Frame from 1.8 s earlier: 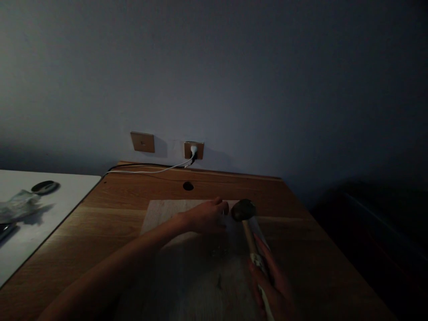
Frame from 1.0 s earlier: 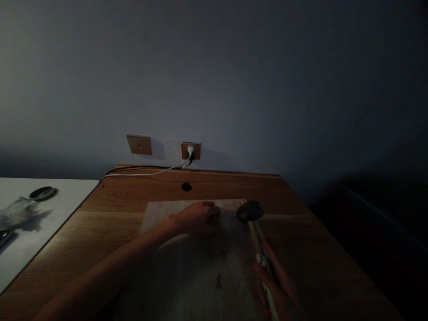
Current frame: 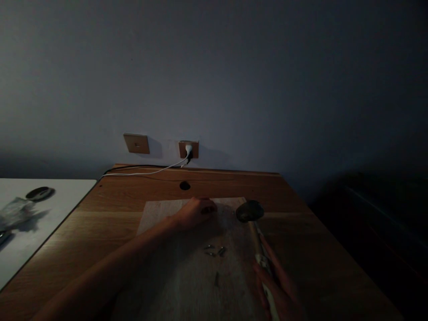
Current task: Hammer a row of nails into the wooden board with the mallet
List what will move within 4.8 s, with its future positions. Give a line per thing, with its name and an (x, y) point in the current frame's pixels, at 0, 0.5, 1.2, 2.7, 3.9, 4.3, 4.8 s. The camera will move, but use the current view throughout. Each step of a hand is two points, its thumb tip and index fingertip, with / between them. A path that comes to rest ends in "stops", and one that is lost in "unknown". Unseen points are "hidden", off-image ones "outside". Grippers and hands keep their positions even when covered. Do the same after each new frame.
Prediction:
rubber mallet with wooden handle: (259, 250) (251, 249) (234, 246) (239, 246) (229, 243) (237, 245) (232, 244)
left hand: (210, 214)/(216, 213) (210, 216)/(217, 215) (210, 216)/(217, 203) (199, 214)/(207, 214) (198, 228)/(204, 216) (211, 246)/(210, 248) (190, 214)/(198, 214)
right hand: (257, 258)/(257, 237) (249, 257)/(250, 235) (229, 253)/(233, 230) (235, 254)/(241, 233) (224, 251)/(228, 230) (231, 251)/(239, 231) (227, 251)/(233, 231)

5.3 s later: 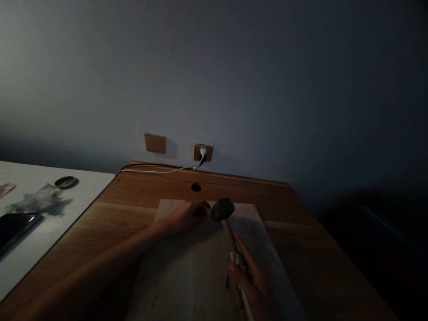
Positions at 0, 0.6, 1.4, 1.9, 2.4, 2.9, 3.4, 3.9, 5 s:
rubber mallet with wooden handle: (233, 248) (224, 247) (271, 251) (258, 251) (247, 248) (221, 245) (216, 246) (227, 244) (223, 248)
small metal nail: hidden hidden hidden hidden hidden (198, 252) (198, 252) (198, 247) (192, 211)
left hand: (200, 216)/(209, 211) (199, 217)/(210, 205) (230, 260)/(231, 262) (203, 218)/(210, 219) (196, 216)/(202, 216) (192, 217)/(201, 208) (191, 217)/(200, 207) (198, 253)/(198, 241) (186, 215)/(192, 219)
right hand: (229, 255)/(232, 237) (220, 255)/(225, 234) (265, 256)/(270, 240) (255, 257)/(260, 237) (242, 256)/(247, 237) (216, 254)/(220, 232) (211, 255)/(216, 233) (221, 252)/(227, 233) (218, 257)/(224, 236)

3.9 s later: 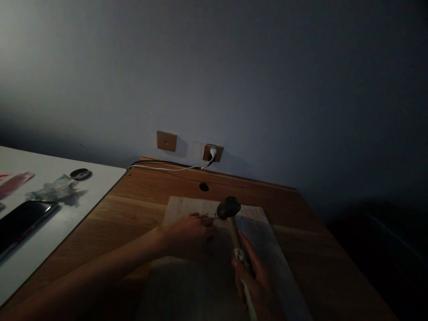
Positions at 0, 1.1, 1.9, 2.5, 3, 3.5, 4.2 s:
rubber mallet with wooden handle: (237, 245) (233, 248) (220, 244) (272, 247) (261, 251) (239, 250) (212, 242)
small metal nail: hidden hidden hidden hidden (237, 287) (190, 210) (190, 209)
small metal nail: (209, 245) (201, 210) (198, 209) (202, 213) stops
left hand: (207, 252)/(207, 240) (195, 213)/(201, 218) (193, 215)/(205, 202) (241, 283)/(237, 281) (242, 302)/(230, 308) (186, 212)/(192, 212) (186, 216)/(194, 200)
right hand: (233, 252)/(236, 234) (230, 257)/(232, 237) (213, 253)/(217, 230) (268, 255)/(272, 235) (260, 260)/(261, 239) (238, 259)/(239, 237) (206, 250)/(209, 226)

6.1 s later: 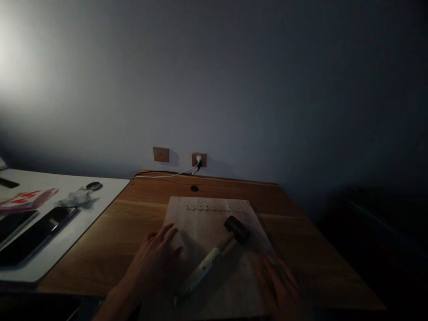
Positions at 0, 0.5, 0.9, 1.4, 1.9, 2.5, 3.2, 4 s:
pale wooden board: (213, 252) (277, 247) (279, 247) (219, 252) (189, 256) (192, 257) stops
small metal nail: (187, 208) (187, 208) (187, 208) (187, 208) (187, 208) (174, 209) hidden hidden
left hand: (176, 247)/(179, 233) (248, 264)/(248, 244) (254, 276)/(254, 259) (174, 256)/(178, 255) (158, 225)/(164, 219) (166, 208)/(175, 210) (173, 210)/(177, 213) (178, 210)/(182, 211)
right hand: (262, 277)/(256, 260) (337, 270)/(329, 262) unknown

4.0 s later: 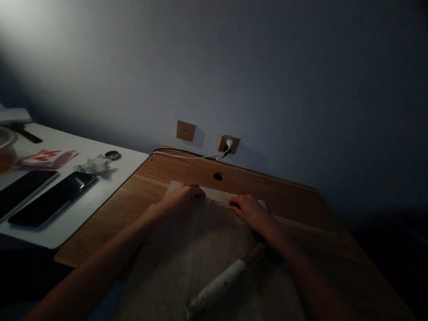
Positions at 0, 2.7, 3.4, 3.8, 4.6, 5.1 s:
pale wooden board: (211, 252) (211, 252) (211, 252) (211, 252) (170, 219) (186, 227)
left hand: (201, 198)/(205, 200) (198, 181)/(203, 191) (218, 231)/(223, 228) (191, 238)/(198, 218) (108, 220)/(109, 213) (123, 228)/(128, 223)
right hand: (230, 205)/(229, 209) (193, 197)/(185, 193) (263, 231)/(256, 220) (286, 269)/(285, 248) (212, 239)/(224, 214) (236, 244)/(246, 220)

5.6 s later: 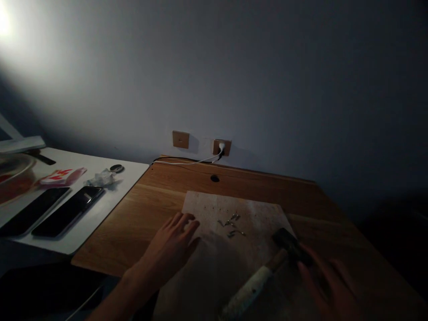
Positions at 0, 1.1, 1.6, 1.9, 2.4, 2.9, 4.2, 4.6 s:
rubber mallet with wooden handle: (267, 271) hidden hidden (320, 240) (316, 250) (314, 244) (314, 266) (316, 267)
small metal nail: hidden (235, 214) (252, 199) (262, 205) (270, 210) (270, 208) (270, 215) hidden
small metal nail: hidden hidden hidden hidden hidden hidden (246, 216) (260, 207)
left hand: (195, 238)/(200, 228) (227, 220)/(231, 219) (247, 203)/(252, 202) (256, 209)/(263, 208) (263, 215)/(270, 216) (264, 217)/(272, 211) (239, 227)/(240, 223) (252, 211)/(259, 213)

